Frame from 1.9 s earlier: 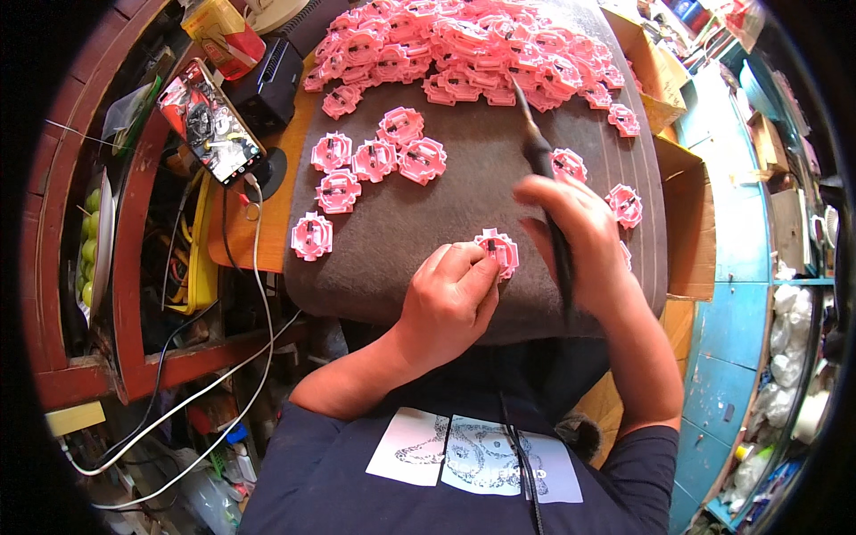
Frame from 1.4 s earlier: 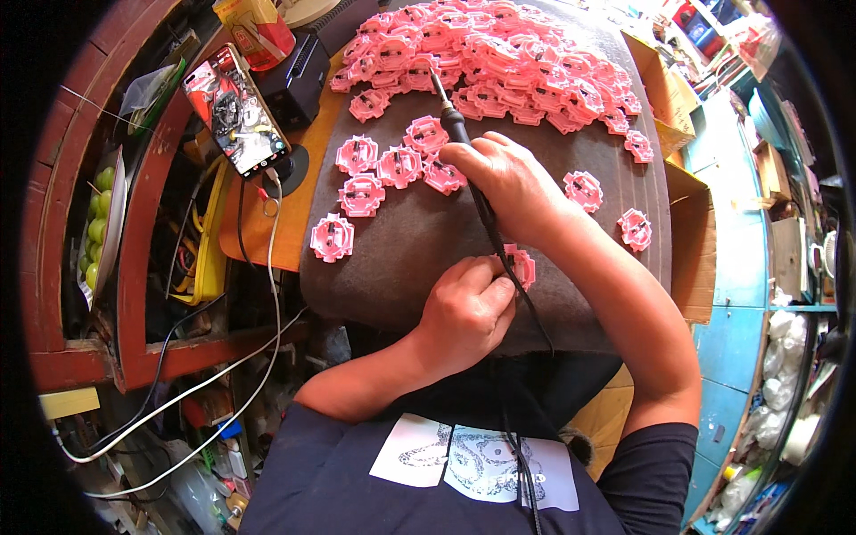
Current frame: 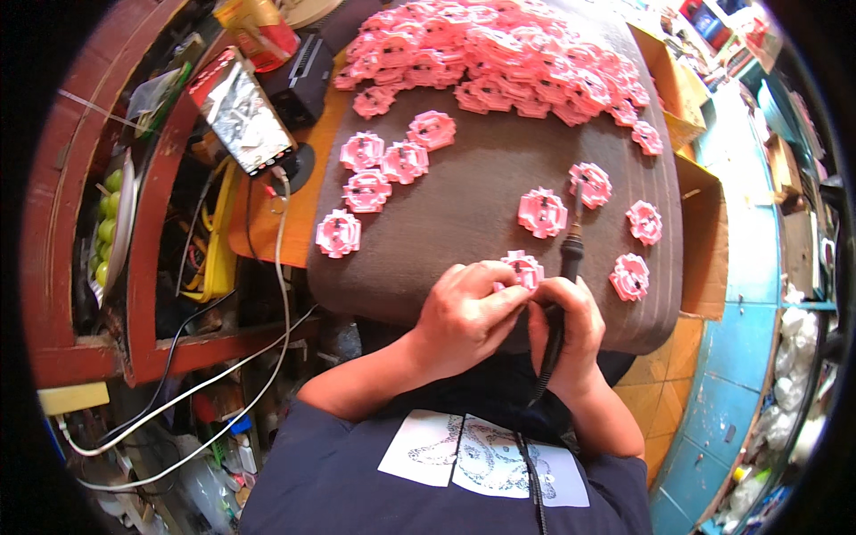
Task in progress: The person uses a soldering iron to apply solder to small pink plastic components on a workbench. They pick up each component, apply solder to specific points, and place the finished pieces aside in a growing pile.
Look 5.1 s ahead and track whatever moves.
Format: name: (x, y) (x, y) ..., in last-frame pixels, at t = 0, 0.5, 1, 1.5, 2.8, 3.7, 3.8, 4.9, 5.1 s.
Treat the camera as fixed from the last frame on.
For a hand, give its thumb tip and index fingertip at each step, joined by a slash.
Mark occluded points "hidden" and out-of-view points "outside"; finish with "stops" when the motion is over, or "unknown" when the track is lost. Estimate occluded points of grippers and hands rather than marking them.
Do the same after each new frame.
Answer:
black soldering iron: (571, 251) (583, 274) (567, 279) (594, 288) (561, 346) (599, 293) (599, 294) (604, 276) (603, 275)
left hand: (511, 312)/(527, 292) (520, 301)/(526, 285) (520, 301)/(531, 286) (517, 294)/(520, 281) stops
right hand: (536, 304)/(540, 284) (534, 313)/(539, 295) (520, 327)/(525, 303) (544, 341)/(566, 313) (554, 390)/(563, 359) (573, 332)/(581, 312) (574, 332)/(581, 312) (560, 322)/(577, 298) (557, 323)/(576, 297)

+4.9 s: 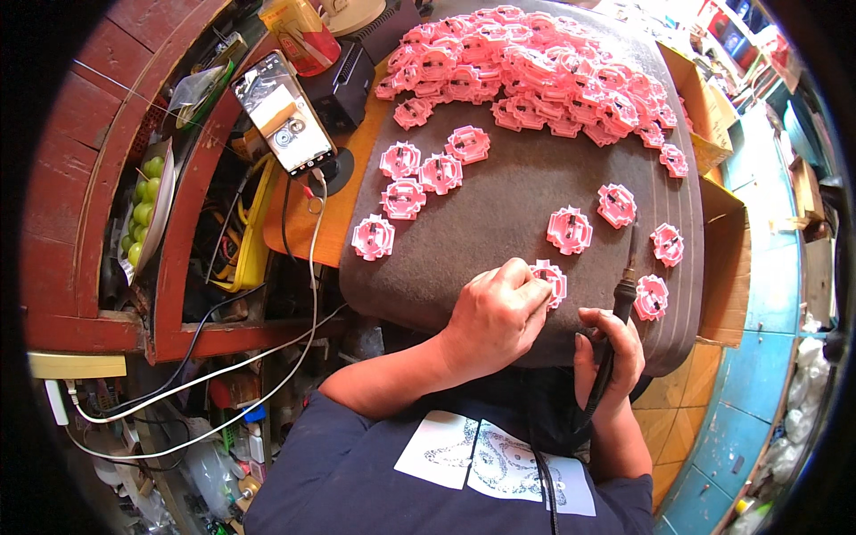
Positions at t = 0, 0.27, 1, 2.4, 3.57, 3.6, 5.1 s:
black soldering iron: (625, 294) (624, 293) (556, 257) (575, 283) (581, 294) (581, 295) (573, 364)
pink plastic component: (547, 284) (548, 284) (534, 285) (603, 257) stops
pink plastic component: (440, 173) (440, 173) (440, 173) (541, 284) stops
left hand: (542, 303)/(543, 293) (542, 303)/(543, 293) (487, 261)/(487, 242) (530, 317)/(543, 293) (538, 313)/(550, 298) (538, 313)/(550, 298) (520, 313)/(539, 299)
right hand: (580, 337)/(597, 314) (577, 338)/(597, 313) (518, 315)/(524, 276) (541, 332)/(537, 299) (539, 337)/(542, 312) (539, 337)/(543, 311) (559, 404)/(576, 375)

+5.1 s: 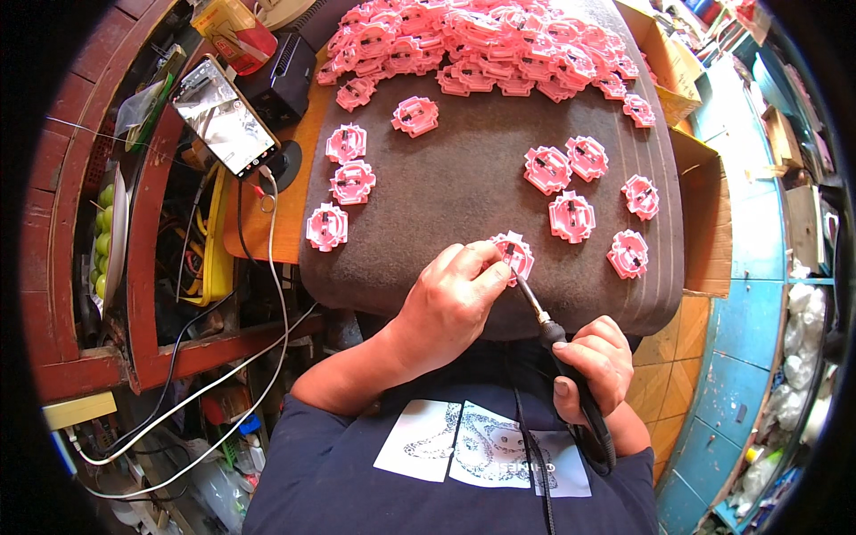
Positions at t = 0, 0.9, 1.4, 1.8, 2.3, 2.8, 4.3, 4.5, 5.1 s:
black soldering iron: (552, 334) (552, 334) (596, 308) (601, 276) (542, 219) (543, 213) (615, 172) (603, 214) (573, 233)
pink plastic component: (511, 257) (510, 257) (509, 257) (509, 257) (510, 259) (509, 259) (576, 201) (583, 204) (583, 204)
pink plastic component: (415, 116) (415, 116) (415, 116) (415, 116) (415, 116) (415, 116) (424, 114) (495, 192) (515, 250)
left hand: (491, 285)/(508, 268) (492, 285)/(507, 268) (491, 286)/(506, 269) (493, 286)/(506, 268) (492, 286)/(509, 268) (490, 284)/(507, 267) (425, 136)/(424, 125) (479, 218)/(495, 204) (502, 279)/(512, 259)
right hand: (543, 378)/(557, 345) (542, 381)/(557, 346) (570, 349)/(596, 326) (564, 320)/(576, 296) (510, 295)/(511, 239) (509, 289)/(513, 236) (576, 222)/(592, 176) (551, 261)/(569, 227) (538, 283)/(536, 255)

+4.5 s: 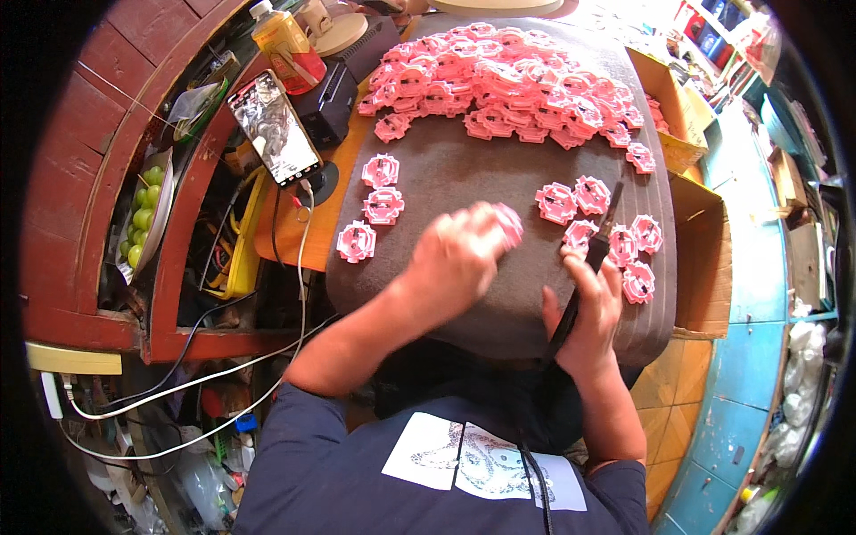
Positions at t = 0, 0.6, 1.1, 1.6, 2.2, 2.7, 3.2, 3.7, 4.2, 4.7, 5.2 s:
black soldering iron: (598, 247) (571, 265) (565, 262) (575, 259) (556, 279) (575, 307) (556, 336) stops
pink plastic component: (504, 225) (519, 276) (522, 272) stops
left hand: (489, 249)/(504, 237) (506, 304)/(515, 286) (513, 306)/(522, 285) (517, 299)/(525, 282) (511, 294)/(519, 281) (510, 290)/(514, 280) stops
right hand: (550, 290)/(567, 258) (538, 311)/(536, 282) (533, 306)/(533, 278) (532, 302)/(540, 275) (517, 322)/(518, 291) (552, 376)/(582, 314) (550, 380)/(563, 343) stops

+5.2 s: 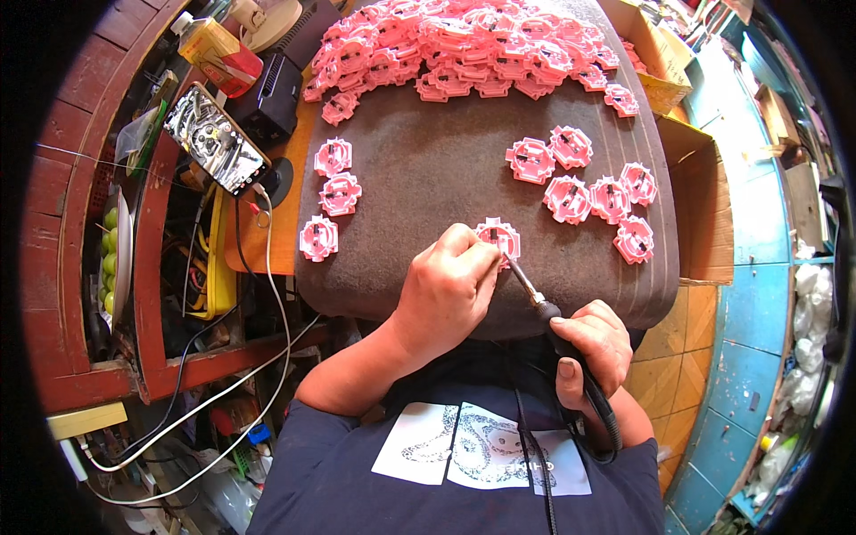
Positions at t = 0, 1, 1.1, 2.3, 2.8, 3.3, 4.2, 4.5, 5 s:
black soldering iron: (548, 313) (558, 205) (549, 201) (533, 199) (533, 198) (532, 196) (590, 185) (590, 211) (533, 237)
pink plastic component: (498, 241) (497, 242) (498, 242) (496, 243) (498, 242) (496, 241) (538, 214) (553, 187) (553, 187)
pink plastic component: (318, 238) (318, 238) (318, 238) (318, 238) (318, 238) (318, 238) (319, 239) (341, 244) (469, 260)
right hand: (547, 361)/(555, 319) (538, 271)/(532, 234) (531, 274)/(525, 231) (507, 275)/(508, 224) (510, 275)/(508, 225) (506, 276)/(507, 220) (544, 239)/(561, 194) (531, 266)/(554, 226) (489, 294)/(492, 260)

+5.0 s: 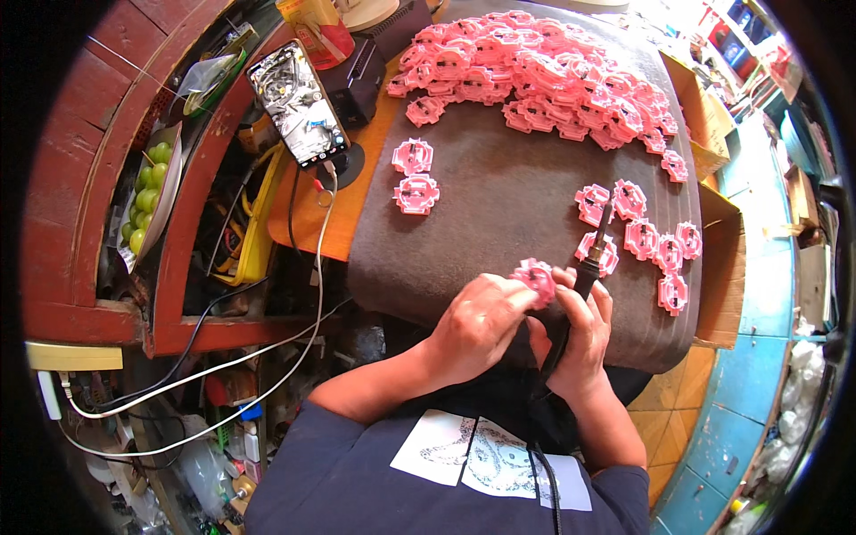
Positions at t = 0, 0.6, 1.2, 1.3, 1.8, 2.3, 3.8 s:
black soldering iron: (587, 273) (620, 245) (583, 265) (581, 265) (585, 261) (589, 253) (619, 297)
pink plastic component: (534, 282) (589, 271) (602, 266) stops
pink plastic component: (416, 194) (443, 207) (535, 277) (536, 280) (539, 269) stops
left hand: (518, 317)/(537, 291) (450, 228)/(442, 220) (528, 304)/(526, 287) (527, 305)/(529, 289) (533, 308)/(545, 288) (536, 300)/(545, 284) (539, 294)/(542, 280)
right hand: (535, 318)/(551, 286) (574, 285)/(589, 255) (553, 313)/(553, 282) (554, 314)/(553, 280) (552, 306)/(557, 277) (555, 294)/(562, 271) (573, 353)/(603, 307)

